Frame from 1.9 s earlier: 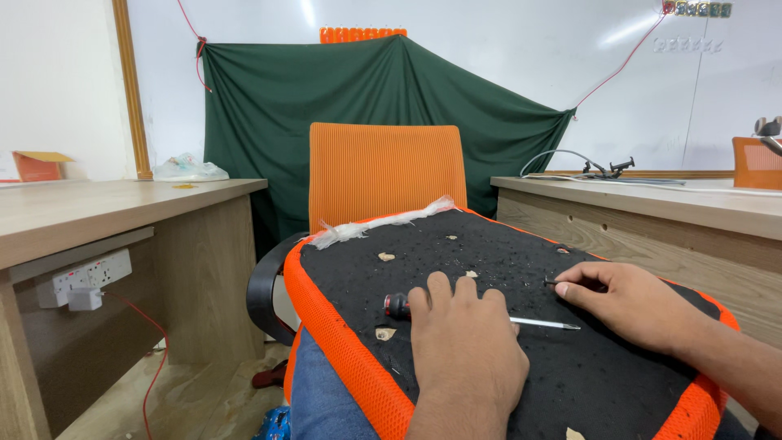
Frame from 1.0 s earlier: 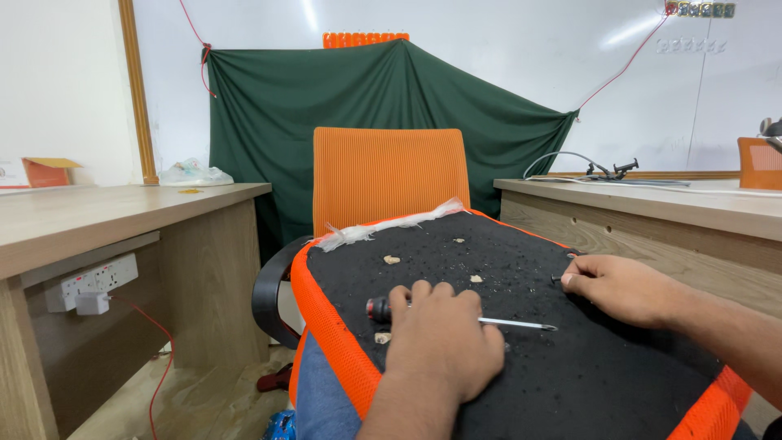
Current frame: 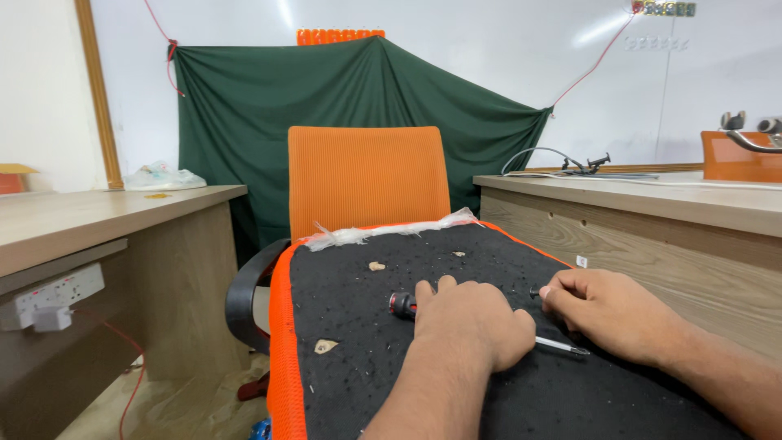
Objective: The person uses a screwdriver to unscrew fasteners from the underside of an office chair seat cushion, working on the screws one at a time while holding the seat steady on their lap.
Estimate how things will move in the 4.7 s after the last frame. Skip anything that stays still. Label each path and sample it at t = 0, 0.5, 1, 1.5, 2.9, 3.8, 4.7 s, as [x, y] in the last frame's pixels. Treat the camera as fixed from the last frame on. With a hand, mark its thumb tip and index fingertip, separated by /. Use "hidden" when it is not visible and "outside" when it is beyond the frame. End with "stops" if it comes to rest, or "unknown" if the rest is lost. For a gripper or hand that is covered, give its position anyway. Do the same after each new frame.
red and black screwdriver: [406, 307] [400, 304] [451, 315] [454, 321] hidden [509, 438] [453, 305]
black and orange seat cushion: [470, 324] [469, 326] [465, 338] [465, 337] [468, 328] [469, 341] [469, 341]
small black screw: [535, 293] [534, 289] [551, 276] [565, 279] [574, 269] hidden hidden
left hand: [525, 317]/[486, 325] [514, 330]/[496, 342] [565, 332]/[555, 325] [595, 342]/[561, 330] [578, 347]/[571, 342] [483, 269]/[484, 277] [572, 356]/[557, 356]
right hand: [539, 294]/[559, 316] [538, 289]/[553, 311] [564, 278]/[557, 283] [570, 269]/[565, 287] [564, 281]/[560, 288] outside/[545, 412] [542, 319]/[545, 318]

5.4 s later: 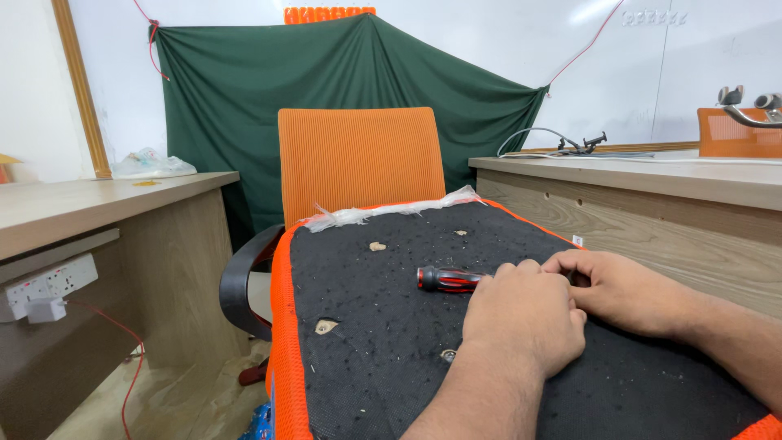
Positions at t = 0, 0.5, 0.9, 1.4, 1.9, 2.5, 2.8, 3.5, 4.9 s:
red and black screwdriver: [459, 281] [458, 280] [469, 281] [472, 280] [471, 282] [469, 282] [474, 283] [473, 282] [481, 265]
left hand: [579, 317]/[555, 308] [555, 311]/[535, 300] [582, 321]/[578, 321] [585, 324]/[577, 300] [583, 345]/[566, 318] [568, 321]/[568, 283] [599, 306]/[589, 283] [603, 334]/[572, 289] [604, 316]/[583, 304]
right hand: [549, 292]/[538, 287] [550, 294]/[550, 287] [563, 283]/[561, 282] [569, 288]/[562, 283] [563, 286]/[564, 282] [565, 284]/[563, 282] [563, 289]/[546, 272] [566, 294]/[564, 285] [544, 311]/[535, 308]

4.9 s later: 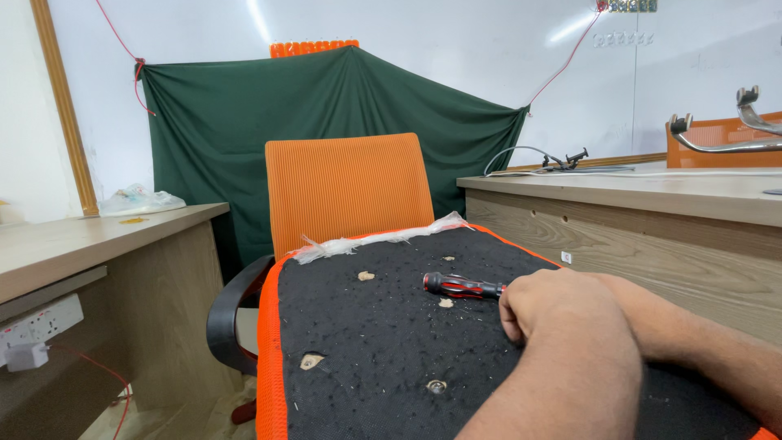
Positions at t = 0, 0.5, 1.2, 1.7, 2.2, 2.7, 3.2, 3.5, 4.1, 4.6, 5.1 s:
red and black screwdriver: [472, 288] [475, 286] [451, 278] [451, 277] [472, 281] [523, 231] [569, 246] [579, 229] [578, 226] [581, 219] [581, 218]
left hand: [595, 337]/[574, 325] [588, 335]/[565, 323] [548, 285]/[529, 297] [499, 322]/[481, 301] [581, 349]/[540, 316] [562, 323]/[544, 322] [577, 327]/[557, 322] [578, 320]/[572, 326] [573, 340]/[572, 327] [576, 340]/[563, 334] [562, 346]/[542, 343]
right hand: [537, 333]/[528, 330] [551, 329]/[542, 313] [552, 289]/[556, 311] [528, 291]/[541, 310] [538, 270]/[530, 283] [569, 264]/[542, 264] [567, 261]/[555, 275] [568, 259]/[557, 269] [565, 261]/[552, 266] [566, 267]/[558, 272] [556, 285]/[555, 293]

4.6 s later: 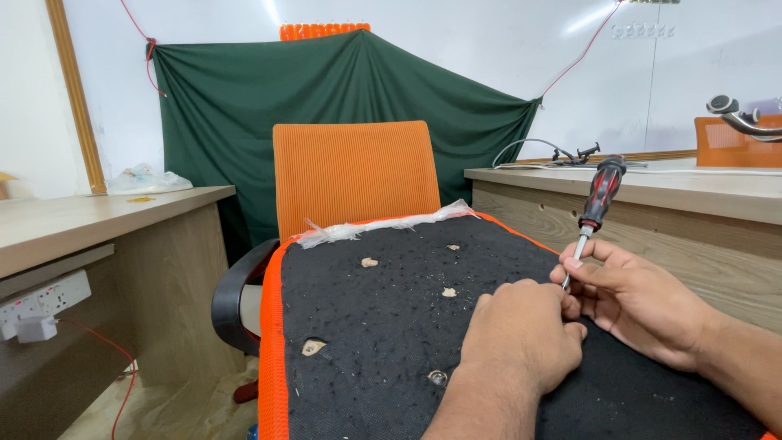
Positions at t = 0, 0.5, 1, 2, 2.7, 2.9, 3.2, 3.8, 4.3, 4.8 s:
red and black screwdriver: [594, 211] [593, 211] [574, 217] [555, 217] [572, 214] stops
left hand: [584, 334]/[571, 327] [570, 339]/[549, 335] [566, 325]/[542, 334] [558, 324]/[549, 336] stops
right hand: [576, 260]/[567, 265] [565, 278]/[563, 286] [555, 289]/[554, 292] [560, 278]/[553, 287] [556, 275]/[564, 282] [565, 265]/[569, 284] [577, 269]/[573, 287] [576, 268]/[565, 281] [575, 262]/[561, 276] [570, 265]/[571, 287]

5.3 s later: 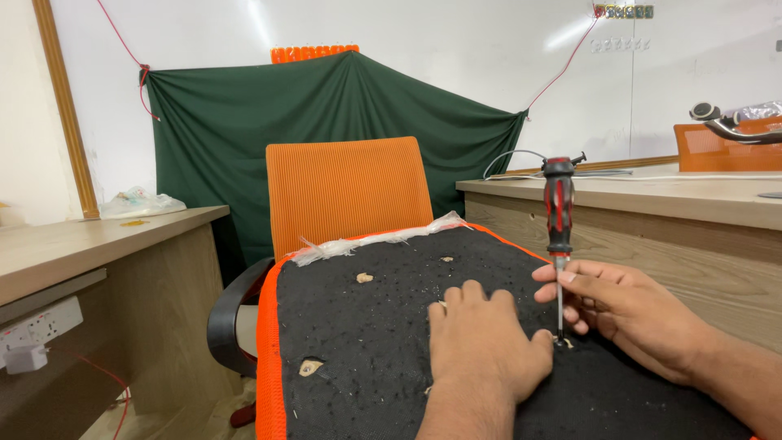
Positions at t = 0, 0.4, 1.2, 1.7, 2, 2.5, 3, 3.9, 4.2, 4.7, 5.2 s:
left hand: [544, 339]/[502, 318] [527, 335]/[472, 307] stops
right hand: [565, 270]/[542, 281] [558, 279]/[556, 293] [564, 274]/[545, 287] [561, 280]/[554, 287] [561, 283]/[544, 288] [557, 284]/[549, 294] [556, 285]/[546, 296] [566, 276]/[551, 292] [559, 278]/[553, 290] [554, 282]/[552, 294] [548, 280]/[555, 293]

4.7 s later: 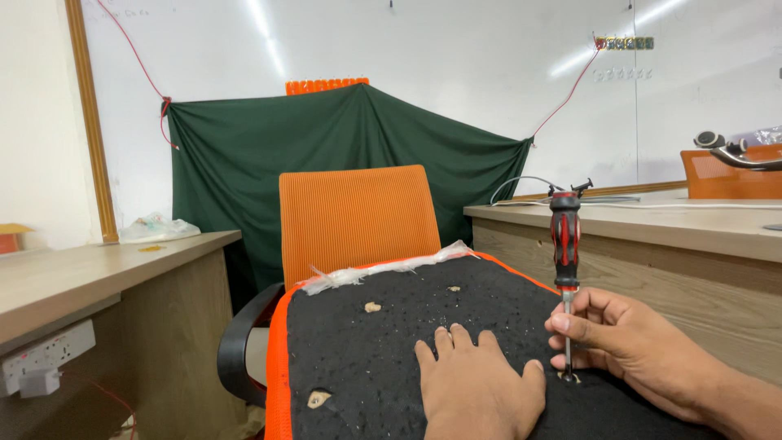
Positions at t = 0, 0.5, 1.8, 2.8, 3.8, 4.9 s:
left hand: [533, 368]/[476, 338] [532, 366]/[476, 340] [565, 387]/[551, 374] [563, 387]/[552, 381] [555, 381]/[541, 372] [543, 372]/[512, 357]

